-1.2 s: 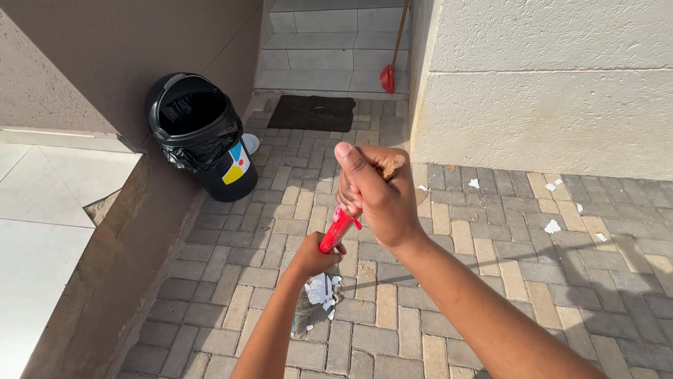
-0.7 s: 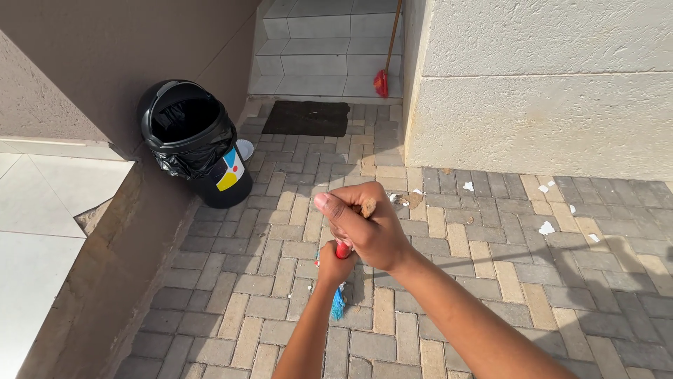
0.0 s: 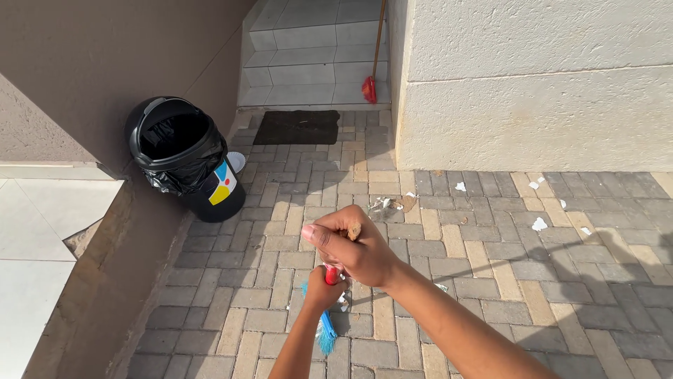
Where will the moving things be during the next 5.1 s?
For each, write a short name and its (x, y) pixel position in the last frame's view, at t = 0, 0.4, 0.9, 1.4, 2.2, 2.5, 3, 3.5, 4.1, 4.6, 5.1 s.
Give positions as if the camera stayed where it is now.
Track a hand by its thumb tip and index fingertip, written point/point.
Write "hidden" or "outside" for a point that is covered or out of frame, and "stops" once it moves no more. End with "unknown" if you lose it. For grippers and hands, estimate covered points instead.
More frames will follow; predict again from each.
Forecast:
red-handled broom with blue bristles: (331, 278) (337, 258) (310, 262) (308, 260) (327, 245) (311, 255) (341, 247) (383, 257) (422, 209) (445, 216) (448, 226)
pile of white paper scraps: (343, 297) (347, 288) (337, 282) (337, 282) (337, 282) (337, 282) (345, 288) (354, 257) (391, 226) stops
left hand: (349, 286)/(348, 280) (354, 264)/(353, 259) (328, 271)/(323, 262) (321, 282)/(321, 275) (344, 260)/(346, 254) (323, 267)/(325, 258) (362, 250)/(355, 249) (397, 272)/(398, 268) (422, 230)/(420, 227) (440, 210)/(438, 205) (441, 253)/(439, 249)
right hand: (312, 226)/(341, 256) (311, 195)/(348, 227) (313, 207)/(332, 241) (324, 156)/(344, 200) (310, 146)/(333, 190) (322, 176)/(339, 212) (320, 183)/(356, 217) (378, 187)/(413, 214) (470, 112)/(501, 139) (452, 189)/(484, 196) (498, 142)/(525, 165)

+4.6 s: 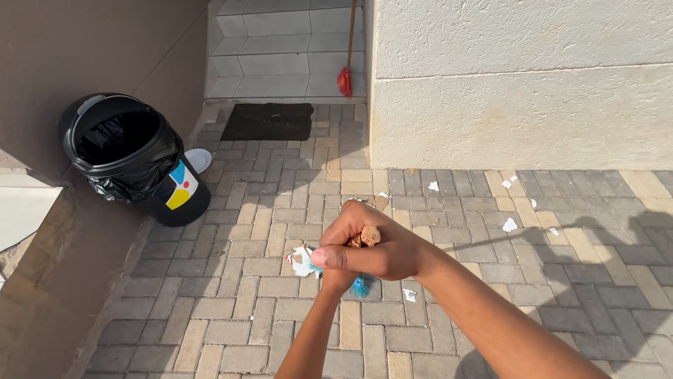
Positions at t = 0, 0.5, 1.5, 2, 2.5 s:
red-handled broom with blue bristles: (352, 263) (354, 275) (375, 274) (361, 250) (383, 279)
left hand: (366, 240)/(365, 234) (368, 289)/(368, 283) (386, 270)/(380, 267) (368, 259)/(368, 252) (396, 275)/(394, 269)
right hand: (318, 259)/(367, 262) (365, 205)/(409, 229) (415, 240)/(454, 247) (429, 194)/(466, 225) (374, 278)/(418, 275)

